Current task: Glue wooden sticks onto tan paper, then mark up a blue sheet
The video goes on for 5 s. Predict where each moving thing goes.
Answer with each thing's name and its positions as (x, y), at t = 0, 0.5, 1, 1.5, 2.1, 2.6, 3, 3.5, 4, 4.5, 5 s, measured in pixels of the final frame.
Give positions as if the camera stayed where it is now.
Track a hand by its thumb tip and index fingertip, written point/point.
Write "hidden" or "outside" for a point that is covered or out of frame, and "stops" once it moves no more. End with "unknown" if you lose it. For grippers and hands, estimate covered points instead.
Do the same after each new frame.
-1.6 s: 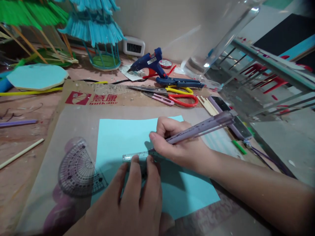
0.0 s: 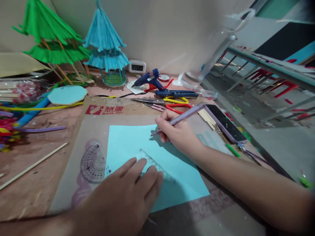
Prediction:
clear plastic triangle ruler: (148, 168) (140, 159) (139, 150) stops
left hand: (148, 187)/(158, 175) (141, 176)/(147, 164) (140, 163)/(145, 158) (137, 167)/(146, 162) (137, 167)/(147, 162) (134, 169)/(147, 161) (129, 156)/(145, 147) (129, 151)/(144, 146) (132, 160)/(145, 155) (127, 173)/(146, 157) (135, 166)/(149, 160)
right hand: (154, 116)/(164, 126) (151, 121)/(161, 129) (150, 122)/(161, 130) (151, 122)/(160, 131) (150, 124)/(160, 131) (150, 125)/(160, 131) (158, 112)/(165, 123) (157, 112)/(163, 124) (155, 116)/(161, 127) (153, 117)/(161, 128) (151, 118)/(160, 129)

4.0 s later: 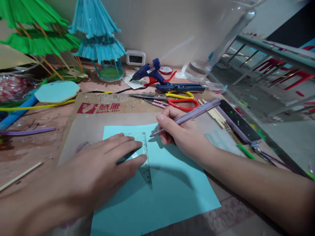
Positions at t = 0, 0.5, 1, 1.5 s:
left hand: (129, 166)/(145, 159) (125, 180)/(146, 162) (132, 173)/(149, 166) (132, 176)/(149, 164)
right hand: (155, 114)/(163, 127) (153, 116)/(162, 129) (150, 118)/(161, 130) (150, 119)/(160, 130)

